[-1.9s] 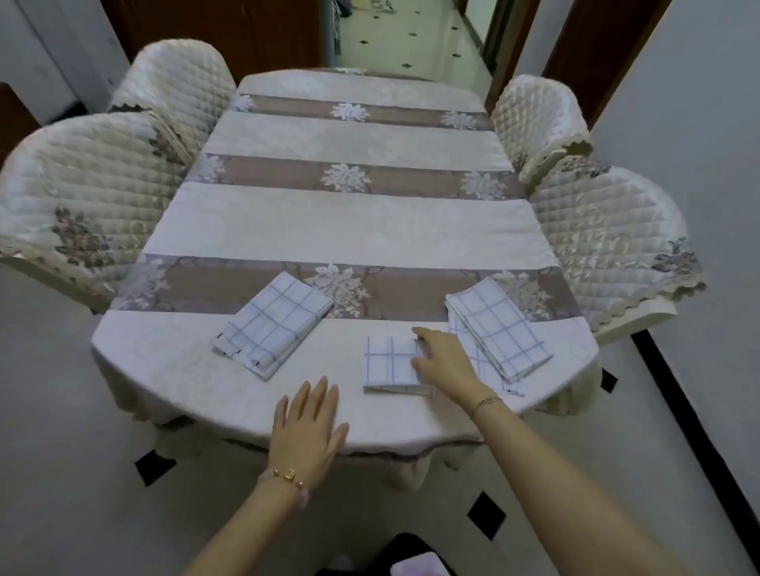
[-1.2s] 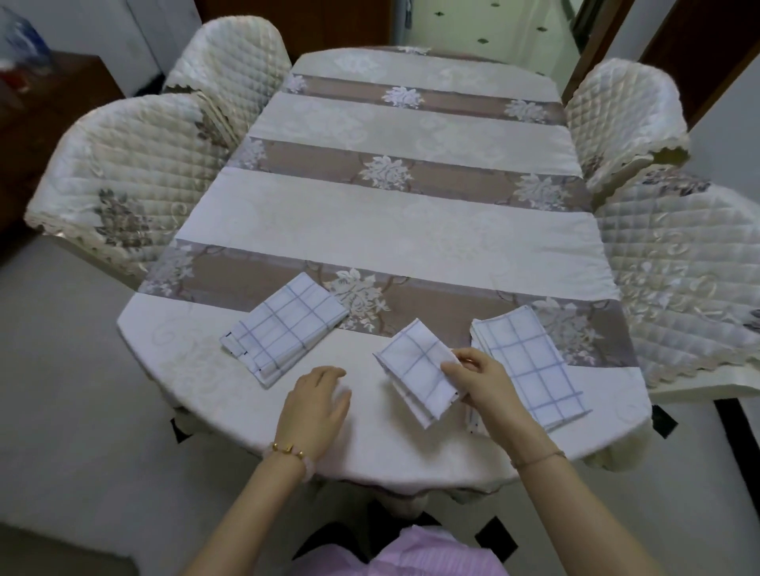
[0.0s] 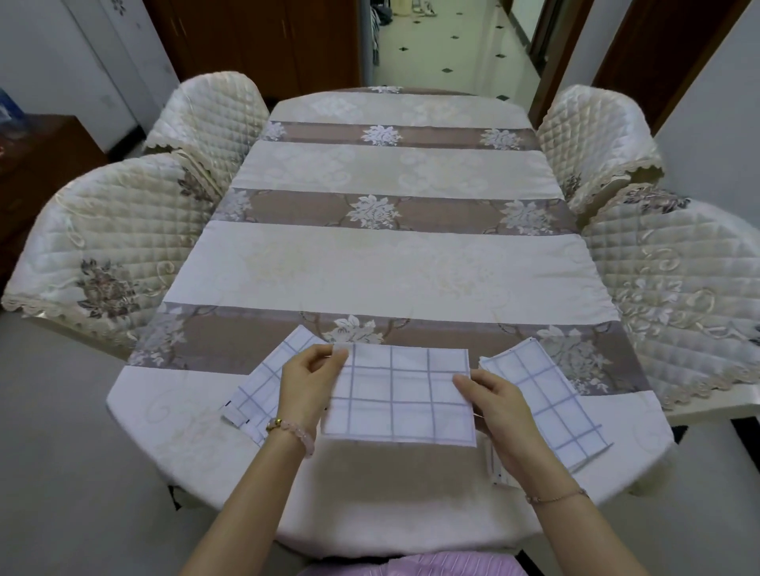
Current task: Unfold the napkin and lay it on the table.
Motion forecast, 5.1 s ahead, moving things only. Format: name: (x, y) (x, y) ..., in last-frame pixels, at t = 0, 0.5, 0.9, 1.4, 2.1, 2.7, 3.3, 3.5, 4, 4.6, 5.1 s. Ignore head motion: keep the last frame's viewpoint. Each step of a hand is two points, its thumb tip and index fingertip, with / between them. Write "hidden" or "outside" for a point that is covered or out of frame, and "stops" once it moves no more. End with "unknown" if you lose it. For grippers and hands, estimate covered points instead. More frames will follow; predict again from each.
white grid-pattern napkin: (399, 394) (416, 351) (423, 359) (413, 411) (435, 390) (406, 400) (403, 400) (389, 363) (378, 362) (423, 401) (422, 399)
left hand: (344, 347)/(348, 352) (444, 384)/(434, 352) (416, 361)/(437, 344) (341, 335)/(344, 337) (371, 415)/(374, 415) (390, 377)/(403, 355) (370, 367)/(376, 362) (320, 346)/(319, 350) (255, 294)/(252, 299) (304, 385)/(307, 380) (332, 450)/(317, 413)
right hand: (453, 379)/(443, 380) (439, 352)/(424, 349) (423, 352)/(420, 339) (473, 349)/(462, 349) (491, 338)/(490, 338) (388, 391)/(388, 365) (416, 362)/(414, 368) (472, 330)/(465, 335) (505, 296)/(499, 299) (518, 322)/(516, 324) (496, 336)/(502, 316)

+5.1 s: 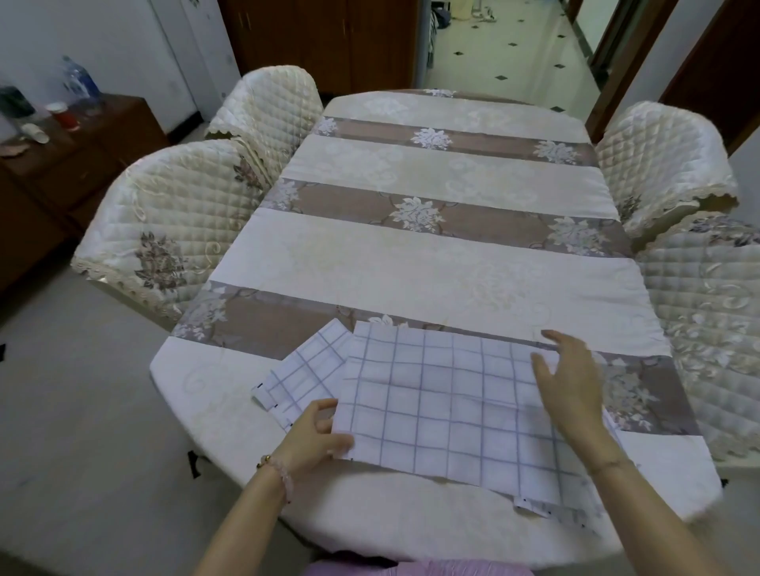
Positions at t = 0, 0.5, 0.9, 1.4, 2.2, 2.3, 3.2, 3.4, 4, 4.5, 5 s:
white grid-pattern napkin: (451, 410) (469, 414) (459, 402) (450, 314) (447, 306) (451, 308) (455, 284) (435, 262) (83, 498) outside outside
left hand: (357, 447)/(344, 408) (381, 395)/(385, 401) (388, 376)/(396, 365) (287, 248)/(291, 250) (327, 224)/(325, 228) (336, 241)/(335, 244) (326, 223)/(328, 237) (278, 205)/(283, 211) outside outside outside
right hand: (535, 356)/(544, 335) (386, 422)/(383, 393) (446, 367)/(440, 380) (588, 277)/(587, 313) (561, 255)/(565, 277) (560, 259)/(567, 280) (588, 270)/(580, 269) (588, 261)/(580, 269) (243, 382)/(246, 398) outside outside

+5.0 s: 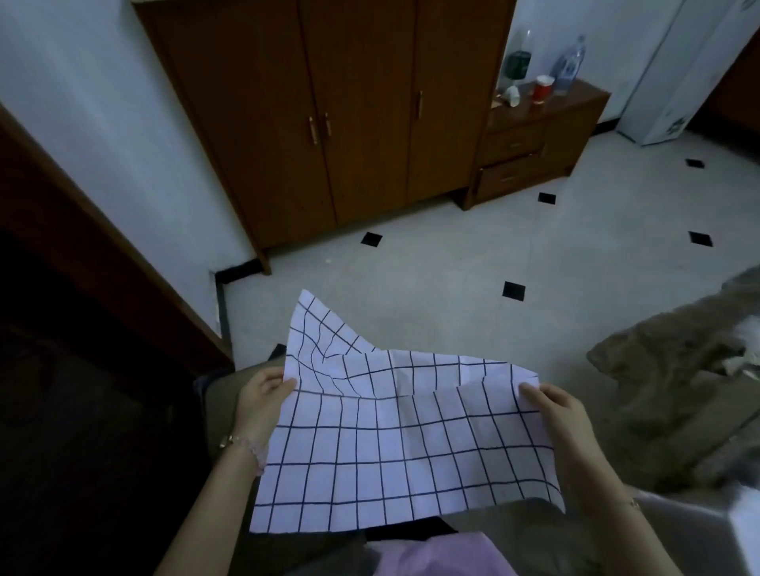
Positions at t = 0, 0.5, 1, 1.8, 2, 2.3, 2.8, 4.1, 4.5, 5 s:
white grid-pattern napkin: (404, 428) (471, 266) (583, 178) outside outside outside outside outside outside outside
left hand: (296, 381)/(295, 372) (407, 207)/(403, 205) (558, 122)/(557, 120) outside outside outside outside outside outside outside
right hand: (521, 387)/(516, 403) (577, 252)/(568, 262) (695, 179)/(683, 189) outside outside outside outside outside outside outside

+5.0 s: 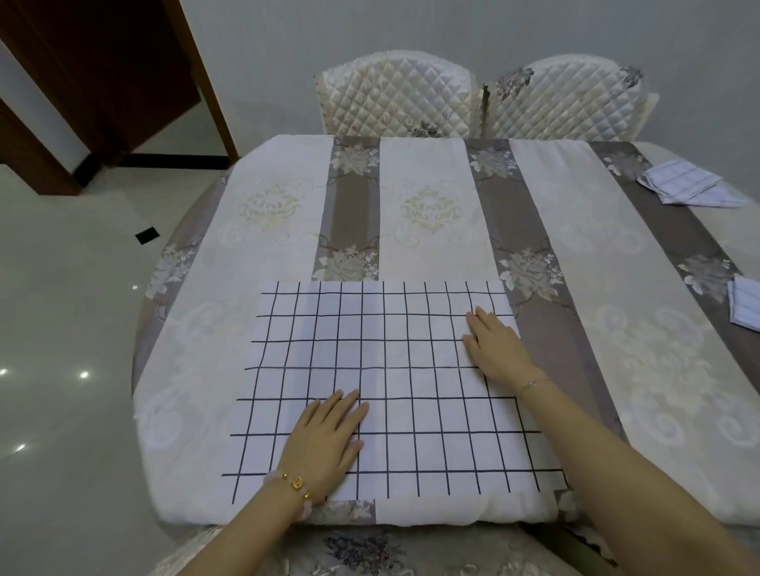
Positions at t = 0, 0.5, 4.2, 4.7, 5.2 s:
left hand: (360, 430)/(360, 412) (334, 397)/(336, 377) unknown
right hand: (469, 334)/(471, 313) (462, 455)/(453, 422) unknown

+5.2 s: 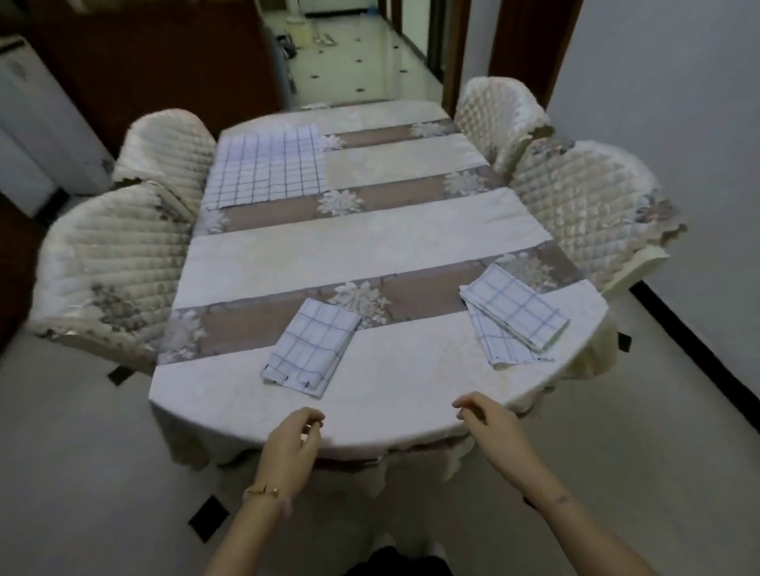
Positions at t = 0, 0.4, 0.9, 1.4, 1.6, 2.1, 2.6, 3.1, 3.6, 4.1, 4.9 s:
white grid-pattern napkin: (312, 347) (313, 342) (322, 356) (341, 384) (344, 409) (363, 398) (404, 383) (392, 367) (381, 401) (392, 401) (380, 415)
left hand: (314, 424)/(325, 419) (315, 378)/(307, 362) (322, 419)/(317, 415) (324, 375)/(325, 381) (333, 343)/(333, 348) (324, 387)/(309, 361) (293, 325)/(292, 339) (317, 356)/(325, 353) (304, 385)/(311, 383) (318, 395)/(322, 400) (342, 360)/(339, 366)
right hand: (465, 412)/(451, 408) (420, 413)/(412, 407) (420, 412)/(408, 397) (377, 389)/(373, 346) (356, 366)/(350, 343) (392, 319)/(382, 322) (397, 285)/(400, 295) (414, 283)/(409, 296) (421, 356)/(421, 344) (438, 354)/(443, 340) (350, 362)/(350, 366)

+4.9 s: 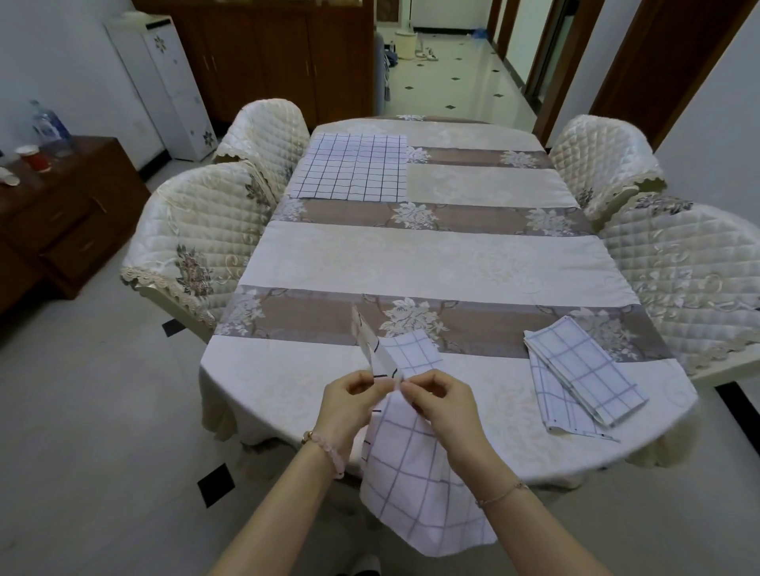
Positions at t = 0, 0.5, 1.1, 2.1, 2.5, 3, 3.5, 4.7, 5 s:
white grid-pattern napkin: (418, 449) (386, 413) (405, 422) (574, 433) outside outside outside outside (712, 152)
left hand: (395, 382)/(391, 388) (282, 351)/(284, 349) (278, 382)/(274, 384) (423, 306)/(426, 294) (667, 436)/(684, 428) outside outside (698, 191)/(690, 189) (670, 134)/(670, 129)
right hand: (402, 386)/(402, 391) (505, 365)/(500, 366) (530, 365)/(510, 371) outside outside outside outside outside (731, 125)/(724, 129)

